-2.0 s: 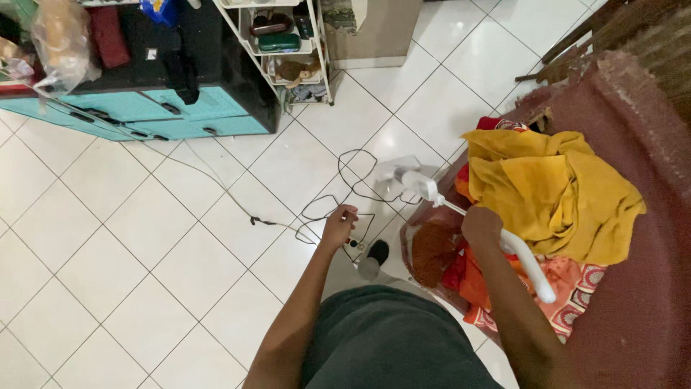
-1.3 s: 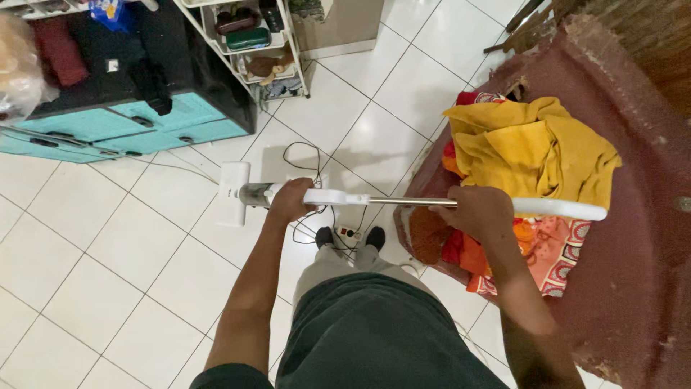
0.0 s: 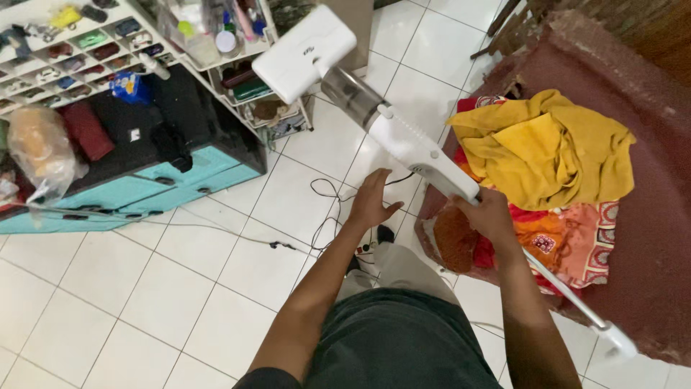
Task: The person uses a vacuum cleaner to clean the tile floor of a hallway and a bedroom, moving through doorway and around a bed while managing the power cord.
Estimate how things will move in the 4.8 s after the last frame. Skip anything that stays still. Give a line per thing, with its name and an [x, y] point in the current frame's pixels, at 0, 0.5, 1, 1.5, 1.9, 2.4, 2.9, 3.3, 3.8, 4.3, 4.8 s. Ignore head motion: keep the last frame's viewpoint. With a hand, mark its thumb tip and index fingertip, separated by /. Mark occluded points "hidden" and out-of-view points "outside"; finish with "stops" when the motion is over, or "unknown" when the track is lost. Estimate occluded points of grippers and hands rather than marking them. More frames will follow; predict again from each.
white stick vacuum cleaner: [416, 149] [513, 76] [459, 109] [427, 140] [425, 141] [452, 139] [469, 158] [476, 179] [436, 134] [388, 87] [440, 96]
black power cord: [335, 200] [356, 170] [348, 150] [362, 181] [370, 174] [384, 185] [371, 230] [370, 242] [375, 204] [360, 168] [366, 145]
left hand: [402, 201]/[391, 176] [335, 179]/[328, 183] [349, 173]/[351, 183] [381, 172]/[383, 179] [392, 167]/[393, 175] [409, 172]/[407, 178] [394, 234]/[392, 234] [385, 249]/[384, 256] [386, 204]/[387, 203] [376, 174]/[376, 170] [369, 137]/[375, 146]
right hand: [453, 197]/[464, 197] [533, 129]/[535, 131] [480, 133]/[479, 127] [440, 145]/[440, 143] [436, 148]/[436, 144] [480, 140]/[483, 140] [543, 151]/[546, 145] [553, 189]/[551, 184] [509, 151]/[509, 155] [430, 127]/[433, 136] [496, 121]/[501, 134]

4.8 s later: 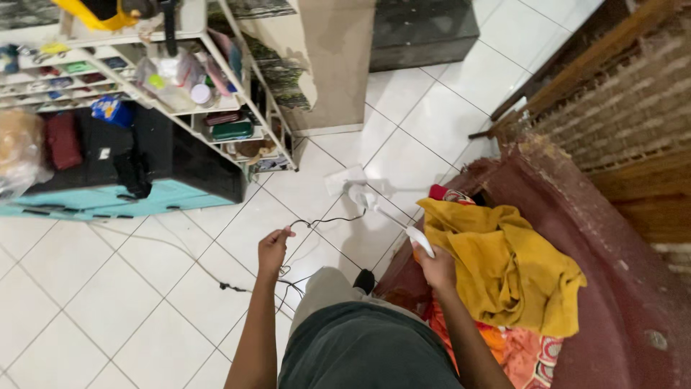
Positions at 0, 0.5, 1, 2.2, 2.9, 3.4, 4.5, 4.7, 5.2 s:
white stick vacuum cleaner: [370, 202] [411, 222] [400, 177] [407, 132] [470, 82] [453, 44] [419, 15] [419, 19] [459, 47]
black power cord: [302, 223] [330, 206] [321, 176] [344, 113] [391, 88] [390, 80] [380, 68] [379, 67] [394, 65]
left hand: [288, 227]/[295, 235] [315, 211]/[326, 213] [299, 179]/[308, 184] [330, 120]/[335, 129] [369, 92]/[367, 99] [382, 77]/[382, 84] [379, 82]/[385, 88] [378, 82]/[384, 87] [387, 69]/[391, 75]
right hand: [415, 243]/[422, 254] [437, 264]/[431, 271] [408, 220]/[402, 224] [410, 175]/[402, 178] [457, 119]/[449, 126] [475, 78]/[475, 91] [440, 48]/[437, 70] [444, 55]/[443, 78] [497, 80]/[492, 101]

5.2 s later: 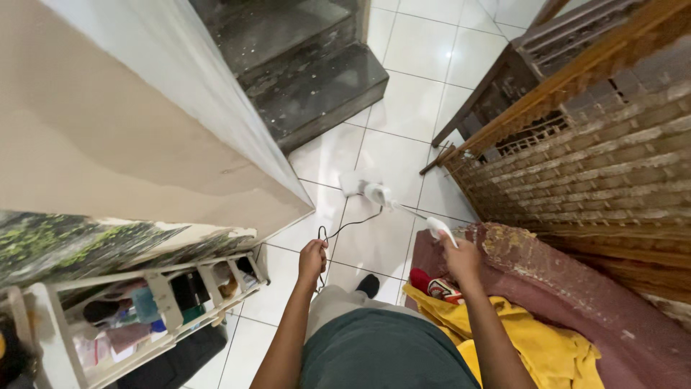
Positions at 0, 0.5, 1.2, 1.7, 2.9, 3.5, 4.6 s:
white stick vacuum cleaner: [385, 198] [426, 180] [425, 88] [434, 95] outside outside outside
black power cord: [325, 234] [357, 192] [369, 115] [372, 106] [401, 8] outside outside
left hand: [320, 243]/[327, 248] [349, 208]/[357, 210] [359, 133]/[365, 138] [364, 108]/[364, 114] [388, 18]/[389, 26] outside outside
right hand: [441, 233]/[443, 247] [462, 229]/[458, 242] [443, 144]/[445, 158] [460, 135]/[453, 151] outside outside/[472, 5] outside

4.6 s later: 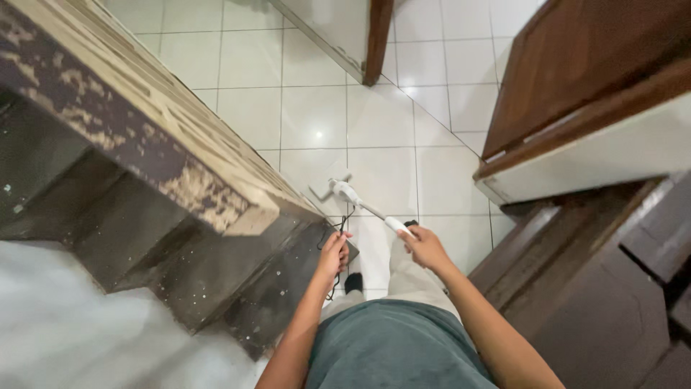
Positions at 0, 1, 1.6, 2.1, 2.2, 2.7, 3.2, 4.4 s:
white stick vacuum cleaner: [351, 194] [387, 110] [394, 64] outside outside outside outside outside
black power cord: [339, 227] [365, 151] [356, 81] [307, 25] [301, 20] [301, 33] [331, 80] [314, 51]
left hand: [342, 237]/[350, 239] [354, 155]/[360, 171] [355, 86]/[360, 100] [313, 33]/[318, 46] [308, 29]/[312, 41] [305, 60]/[313, 63] [334, 86]/[345, 87] [317, 60]/[331, 63]
right hand: [400, 231]/[402, 239] [445, 112]/[447, 125] [449, 66]/[447, 81] outside/[390, 8] outside/[379, 1] outside/[358, 10] outside outside

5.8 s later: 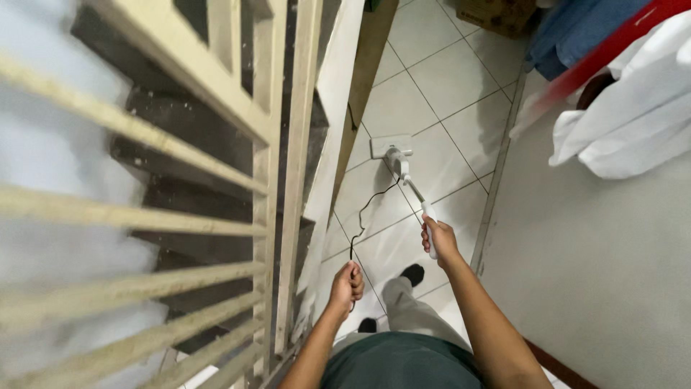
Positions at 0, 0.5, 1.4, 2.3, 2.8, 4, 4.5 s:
white stick vacuum cleaner: [403, 170] [449, 159] [527, 133] [493, 52] [458, 36] [444, 53] [429, 48]
black power cord: [360, 227] [397, 202] [476, 112] [429, 62] [412, 63] [401, 87] [395, 75]
left hand: [350, 261]/[353, 275] [397, 212]/[398, 219] [463, 115]/[466, 124] [422, 71]/[418, 77] [405, 74]/[403, 79] [392, 89]/[391, 97] [395, 85]/[394, 92]
right hand: [424, 216]/[425, 230] [495, 212]/[496, 228] [549, 183]/[537, 197] [509, 84]/[505, 100] [487, 64]/[493, 86] [491, 68]/[507, 90] [481, 67]/[493, 89]

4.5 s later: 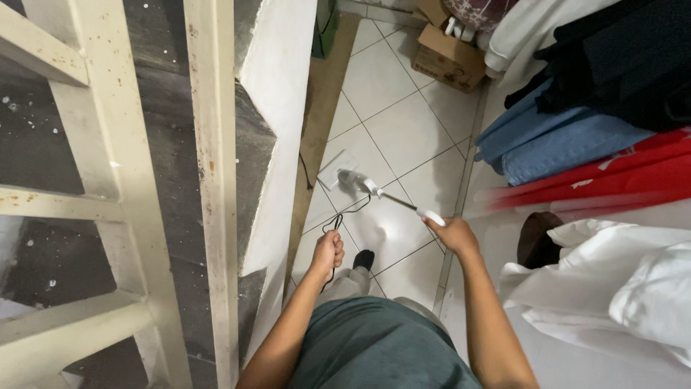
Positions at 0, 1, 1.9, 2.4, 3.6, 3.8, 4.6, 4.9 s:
white stick vacuum cleaner: [371, 187] [428, 181] [430, 115] [428, 86] [414, 12] outside outside outside
black power cord: [336, 220] [354, 178] [364, 150] [377, 106] [373, 20] [369, 16] outside outside
left hand: [336, 231]/[334, 241] [340, 185]/[343, 192] [353, 167]/[357, 173] [367, 118]/[372, 124] [363, 41]/[368, 47] [359, 38]/[365, 45] [362, 36]/[371, 42] [360, 31]/[367, 38]
right hand: [423, 220]/[438, 235] [459, 212]/[459, 223] [460, 146]/[461, 158] [458, 129]/[465, 139] [434, 49]/[430, 62] [430, 34]/[426, 48] [416, 0]/[415, 16] [421, 5]/[422, 23]

